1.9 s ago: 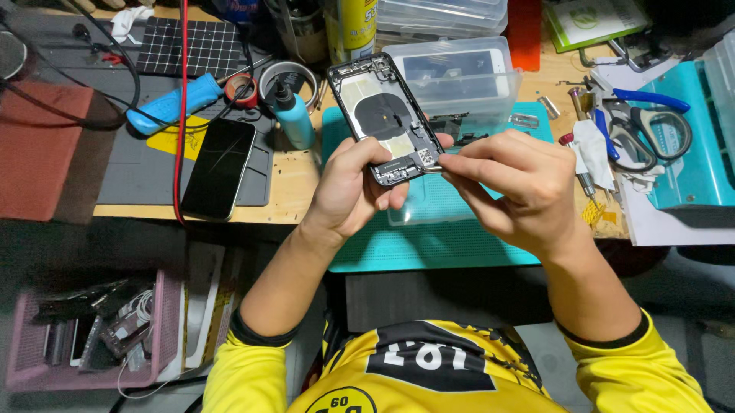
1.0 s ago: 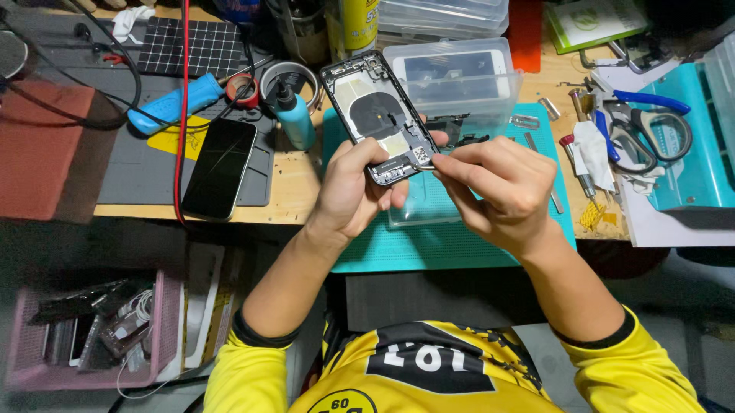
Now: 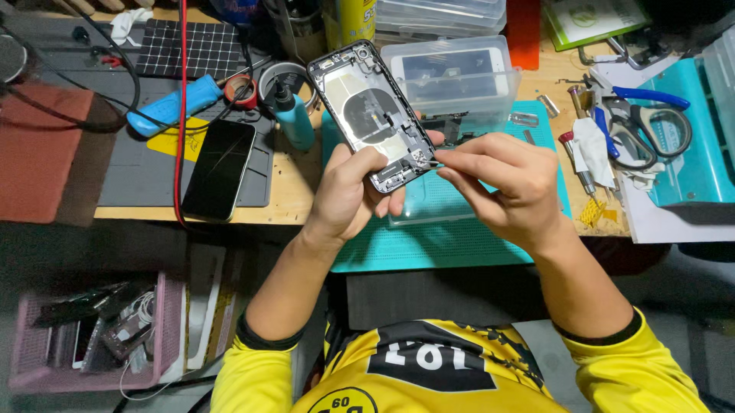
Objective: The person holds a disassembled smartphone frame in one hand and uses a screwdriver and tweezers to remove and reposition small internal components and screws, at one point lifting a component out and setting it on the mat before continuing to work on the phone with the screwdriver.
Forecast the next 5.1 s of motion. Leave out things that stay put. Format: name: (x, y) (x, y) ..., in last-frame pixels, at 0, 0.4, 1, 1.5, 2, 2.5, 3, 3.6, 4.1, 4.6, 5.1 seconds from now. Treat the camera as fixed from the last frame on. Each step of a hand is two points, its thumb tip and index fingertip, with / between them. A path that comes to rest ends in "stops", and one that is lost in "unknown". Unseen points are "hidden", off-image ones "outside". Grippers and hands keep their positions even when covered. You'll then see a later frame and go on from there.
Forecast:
disassembled smartphone frame: (372, 116) (376, 118) (381, 124) (308, 112) (252, 112) (285, 100) (317, 100) (326, 101) (329, 100) (373, 100) (377, 93)
metal tweezers: (438, 164) (435, 171) (443, 168) (432, 157) (365, 165) (450, 147) (472, 159) (470, 163) (467, 166) (472, 169) (466, 174)
tiny black phone component: hidden hidden hidden (413, 158) (344, 171) (400, 165) (456, 159) (455, 161) stops
left hand: (382, 149)/(420, 127) (386, 151)/(426, 141) (397, 163)/(434, 154) (336, 155)/(365, 128) (289, 153)/(308, 117) (319, 147)/(352, 118) (349, 148)/(385, 124) (354, 151)/(384, 125) (356, 150)/(388, 123) (397, 143)/(436, 127) (400, 144)/(438, 128)
right hand: (441, 170)/(442, 155) (444, 175)/(442, 162) (448, 169)/(450, 164) (437, 159)/(440, 157) (372, 173)/(373, 166) (454, 154)/(461, 153) (481, 166)/(486, 166) (490, 170)/(468, 160) (492, 174)/(462, 159) (489, 182)/(466, 161) (476, 189)/(453, 158)

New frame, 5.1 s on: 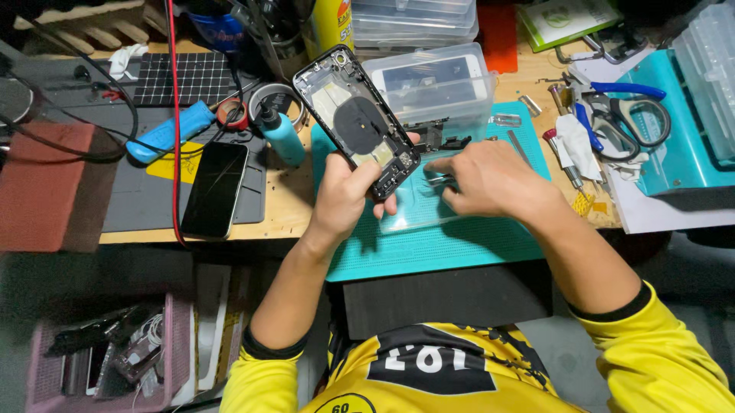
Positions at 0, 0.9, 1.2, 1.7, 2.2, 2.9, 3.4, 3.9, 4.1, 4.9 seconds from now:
disassembled smartphone frame: (356, 122) (369, 127) (364, 135) (359, 141) (356, 145) (406, 142) (404, 146) (390, 150) (386, 149) (374, 149)
metal tweezers: (442, 180) (479, 127) (474, 128) (473, 146) (452, 152) (526, 146) (532, 188) stops
brass precision screwdriver: (494, 169) (494, 169) (494, 169) (494, 169) (494, 169) (494, 169) (494, 169) (487, 158) (489, 152) (498, 152)
left hand: (378, 161)/(409, 145) (408, 149)/(422, 128) (399, 148)/(419, 137) (398, 151)/(418, 140) (398, 156)/(414, 144) (444, 158)/(460, 150) (440, 162)/(459, 156) (424, 165)/(443, 159) (420, 164)/(439, 157) (406, 161)/(422, 153)
right hand: (451, 192)/(430, 167) (462, 136)/(457, 108) (461, 133)/(456, 111) (467, 145)/(463, 128) (452, 156)/(452, 142) (525, 158)/(535, 144) (505, 160)/(510, 153) (496, 163)/(502, 161) (495, 162)/(507, 162) (499, 163)/(511, 161)

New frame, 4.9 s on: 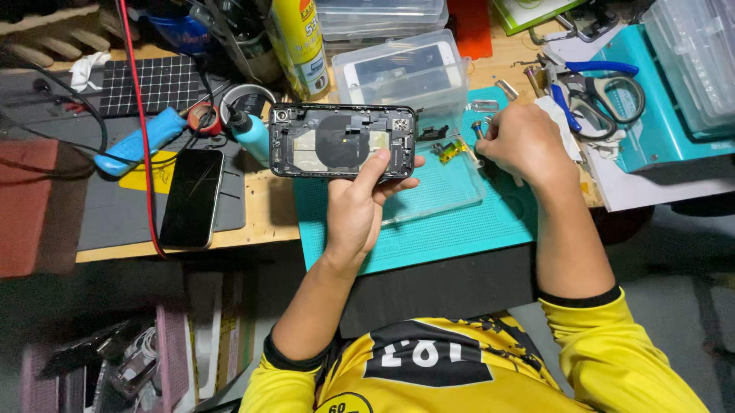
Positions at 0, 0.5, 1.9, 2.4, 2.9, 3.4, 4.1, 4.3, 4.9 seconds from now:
disassembled smartphone frame: (343, 141) (323, 138) (323, 139) (329, 135) (317, 135) (294, 137) (274, 137) (270, 138) (284, 136)
brass precision screwdriver: (481, 135) (490, 110) (469, 155) (471, 136) (473, 117) (401, 162) (394, 167) (398, 159) (401, 139)
brass precision screwdriver: hidden hidden (488, 134) hidden hidden hidden (449, 117) (449, 117) hidden
left hand: (381, 152)/(397, 142) (361, 150)/(357, 109) (364, 156)/(355, 113) (367, 152)/(360, 110) (354, 150)/(350, 111) (334, 139)/(326, 108) (312, 140)/(293, 99) (309, 138)/(290, 98) (326, 142)/(320, 106)
right hand: (483, 147)/(495, 144) (487, 117)/(497, 116) (487, 141)/(490, 129) (473, 152)/(479, 144) (471, 128)/(483, 127) (407, 162)/(413, 146) (385, 173)/(372, 158) (389, 161)/(376, 145) (399, 145)/(390, 125)

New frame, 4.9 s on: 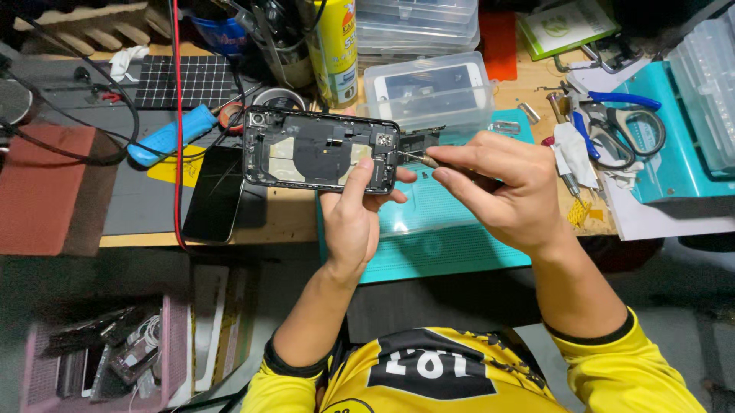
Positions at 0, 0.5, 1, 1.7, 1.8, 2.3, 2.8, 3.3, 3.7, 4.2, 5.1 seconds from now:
disassembled smartphone frame: (320, 150) (325, 147) (331, 150) (341, 156) (345, 157) (370, 156) (365, 151) (368, 151) stops
brass precision screwdriver: (446, 166) (450, 162) (439, 176) (445, 178) (446, 179) (457, 174) (449, 172) (458, 171) stops
left hand: (363, 161)/(358, 123) (369, 162)/(358, 114) (380, 167)/(364, 115) (390, 170)/(373, 121) (391, 172)/(381, 131) (401, 171)/(411, 169) (398, 168)/(410, 169) (402, 169)/(416, 168) (403, 169)/(419, 171) (408, 173)/(423, 171) (410, 175)/(424, 167)
right hand: (441, 172)/(435, 151) (446, 167)/(440, 148) (435, 177)/(432, 164) (442, 178)/(438, 168) (442, 179)/(438, 169) (438, 173)/(439, 168) (436, 178)/(437, 166) (442, 167)/(442, 166) (444, 170)/(442, 167) (444, 174)/(447, 165) (451, 171)/(458, 153)

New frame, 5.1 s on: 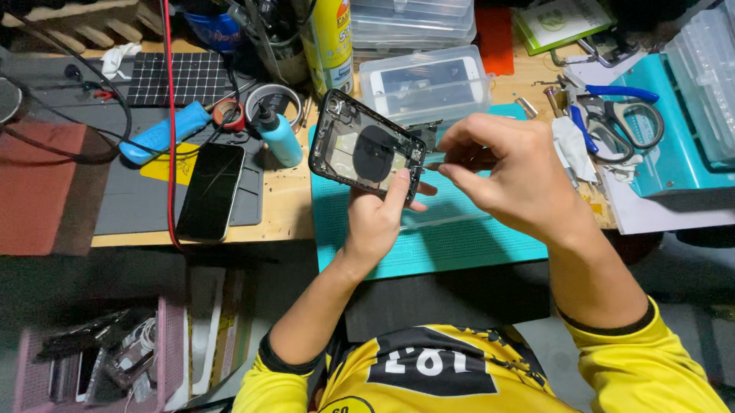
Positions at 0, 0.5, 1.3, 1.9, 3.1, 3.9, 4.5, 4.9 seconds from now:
disassembled smartphone frame: (366, 147) (373, 150) (380, 145) (377, 143) (370, 143) (298, 147) (285, 150) (287, 150)
brass precision screwdriver: (451, 166) (460, 131) (461, 137) (460, 132) (461, 133) (464, 119) (406, 138) (396, 143)
left hand: (404, 172)/(418, 163) (412, 174)/(429, 167) (411, 168)/(429, 173) (413, 169)/(430, 175) (413, 170)/(431, 173) (341, 159)/(361, 147) (329, 163)/(343, 151) (332, 159)/(349, 145)
right hand: (443, 167)/(450, 148) (436, 154)/(459, 96) (436, 157)/(474, 95) (437, 157)/(477, 89) (437, 159)/(484, 84) (453, 133)/(449, 125) (402, 152)/(404, 147) (393, 158)/(399, 156)

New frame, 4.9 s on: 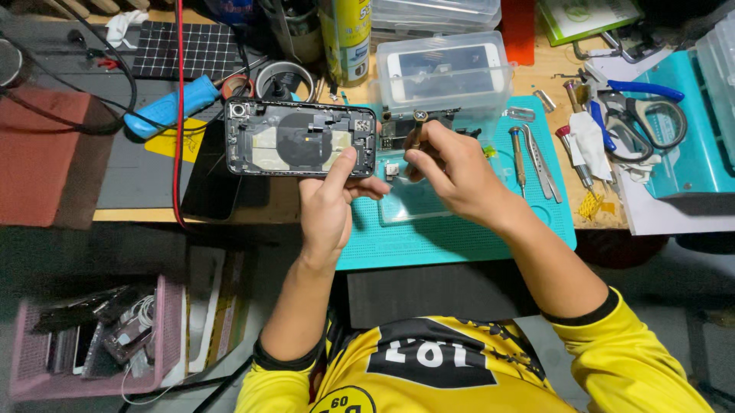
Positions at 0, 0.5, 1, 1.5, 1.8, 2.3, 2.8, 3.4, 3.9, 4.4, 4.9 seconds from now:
disassembled smartphone frame: (301, 139) (331, 136) (368, 134) (371, 134) (384, 135) (411, 131) (413, 130) (408, 129) (403, 127) stops
brass precision screwdriver: (415, 138) (455, 122) (486, 146) (482, 148) (487, 142) (510, 123) (509, 122) (508, 115) (507, 118) (504, 123) (514, 113)
left hand: (348, 151)/(365, 136) (375, 152)/(397, 141) (411, 158)/(430, 157) (414, 158)/(434, 160) (427, 160)/(446, 162) (452, 153)/(470, 159) (453, 155)/(469, 152) (449, 153)/(467, 148) stops
right hand: (411, 153)/(416, 151) (450, 132)/(450, 129) (458, 154)/(516, 111) (456, 154)/(501, 114) (448, 148)/(501, 111) (481, 127)/(512, 84) (494, 131)/(511, 90) (487, 127)/(512, 75) (478, 135)/(518, 76) (477, 137)/(522, 77) (481, 131)/(534, 71)

